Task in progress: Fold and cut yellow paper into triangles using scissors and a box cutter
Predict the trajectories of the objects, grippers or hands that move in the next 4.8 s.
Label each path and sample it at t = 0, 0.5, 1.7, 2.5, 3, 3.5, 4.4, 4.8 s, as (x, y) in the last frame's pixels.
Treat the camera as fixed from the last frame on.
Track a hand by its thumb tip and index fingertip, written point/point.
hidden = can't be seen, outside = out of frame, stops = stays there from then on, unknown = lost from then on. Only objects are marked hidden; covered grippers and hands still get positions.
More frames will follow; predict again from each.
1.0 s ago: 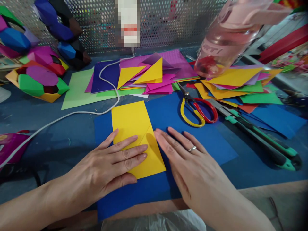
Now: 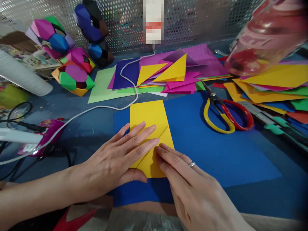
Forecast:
yellow paper sheet: (151, 132) (151, 138) (149, 139) (151, 132) (151, 140) (151, 140) (153, 140) (155, 139)
green and black box cutter: (282, 130) (282, 130) (282, 130) (282, 130) (282, 130) (282, 130) (236, 174) (253, 166)
left hand: (147, 175)/(158, 142) (133, 177)/(145, 141) (129, 171)/(138, 162) (132, 188)/(148, 179) (123, 203)/(136, 180) unknown
right hand: (169, 174)/(153, 163) (171, 175)/(152, 157) (170, 177)/(152, 159) (163, 183)/(152, 170) (200, 198)/(175, 178) (284, 201)/(251, 167) (272, 206)/(230, 167) (279, 198)/(244, 157)

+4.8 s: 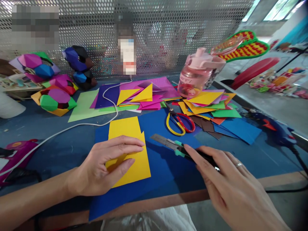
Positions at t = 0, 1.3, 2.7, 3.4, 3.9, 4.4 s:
yellow paper sheet: (128, 142) (134, 146) (134, 146) (134, 146) (133, 145) (131, 145)
green and black box cutter: (192, 153) (191, 175) (190, 181) (188, 187) (185, 187) (184, 187)
left hand: (130, 157)/(145, 151) (141, 165)/(157, 153) (142, 167)/(158, 153) (142, 166)/(158, 152) (142, 165)/(157, 150) (141, 161)/(154, 147)
right hand: (207, 171)/(185, 148) (211, 186)/(173, 167) (210, 192)/(171, 171) (207, 199)/(169, 174) (193, 203)/(168, 179) (198, 198)/(166, 177)

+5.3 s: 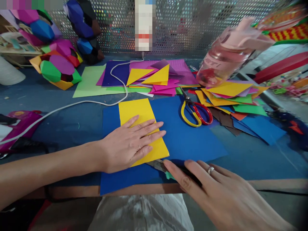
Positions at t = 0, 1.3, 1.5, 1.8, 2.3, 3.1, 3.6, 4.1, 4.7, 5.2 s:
yellow paper sheet: (141, 128) (140, 129) (141, 130) (141, 129) (141, 127) (142, 135) (142, 135) (142, 135) (140, 134) (138, 147)
green and black box cutter: (183, 175) (174, 175) (175, 180) (172, 184) (222, 147) (236, 145) stops
folded yellow paper triangle: hidden hidden hidden hidden hidden (150, 149) (162, 61) (160, 76) stops
left hand: (152, 147)/(166, 134) (154, 148)/(166, 133) (154, 148)/(166, 134) (154, 148)/(168, 134) (153, 145)/(163, 124) (152, 134)/(149, 118) (143, 109)/(146, 108) (133, 107)/(135, 96) (128, 112)/(132, 96) (131, 110)/(138, 100)
right hand: (206, 190)/(169, 165) (185, 187)/(157, 167) (184, 188)/(157, 166) (175, 192)/(154, 170) (226, 162)/(208, 139) (168, 148)/(172, 157) (174, 56)/(180, 72) (168, 106)/(163, 105) (149, 174)/(148, 141) (134, 192)/(140, 148)

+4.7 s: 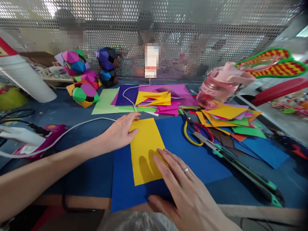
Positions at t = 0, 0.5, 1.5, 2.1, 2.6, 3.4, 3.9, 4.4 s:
yellow paper sheet: (147, 150) (145, 162) (144, 162) (143, 161) (138, 154) (138, 156) (137, 153) (137, 153)
left hand: (137, 128)/(141, 115) (140, 128)/(146, 120) (130, 181)/(145, 178) (132, 177)/(142, 177) (133, 167)/(142, 168) (136, 174)/(140, 172) (131, 166)/(139, 165) (137, 163)/(144, 159)
right hand: (154, 188)/(154, 156) (141, 204)/(147, 162) (172, 188)/(166, 182) (176, 179)/(178, 167) (187, 184)/(183, 155) (167, 178)/(170, 181) (164, 166)/(170, 176) (163, 160)/(168, 170)

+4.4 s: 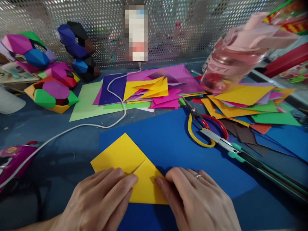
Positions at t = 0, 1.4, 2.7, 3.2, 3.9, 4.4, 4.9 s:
left hand: (127, 189)/(138, 180) (133, 187)/(138, 190) (125, 200)/(159, 194) (137, 211)/(161, 190) (140, 218)/(162, 191) (143, 219)/(162, 189) (139, 217)/(162, 191)
right hand: (164, 178)/(172, 191) (168, 186)/(173, 198) (173, 192)/(184, 205) (177, 186)/(184, 204) (181, 193)/(192, 205) (183, 190)/(194, 204) (202, 194)/(195, 194)

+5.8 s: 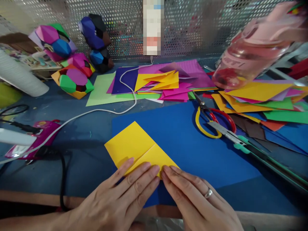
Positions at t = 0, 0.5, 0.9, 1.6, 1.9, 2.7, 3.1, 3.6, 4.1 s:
yellow paper sheet: (139, 151) (140, 151) (139, 152) (142, 157) (133, 158) (136, 92) (142, 102) (147, 104) (146, 108)
left hand: (149, 220)/(159, 182) (129, 211)/(149, 179) (103, 201)/(125, 176) (127, 139)/(127, 124) (137, 112)/(134, 103) (143, 121)/(146, 108) (142, 123)/(144, 114) (137, 122)/(144, 113) (142, 135)/(150, 115)
right hand: (184, 194)/(161, 176) (183, 194)/(161, 177) (184, 195)/(161, 177) (161, 172)/(166, 141) (154, 168)/(162, 166) (162, 113)/(158, 106) (157, 118)/(165, 117) (162, 112)/(163, 116) (165, 114)/(163, 118)

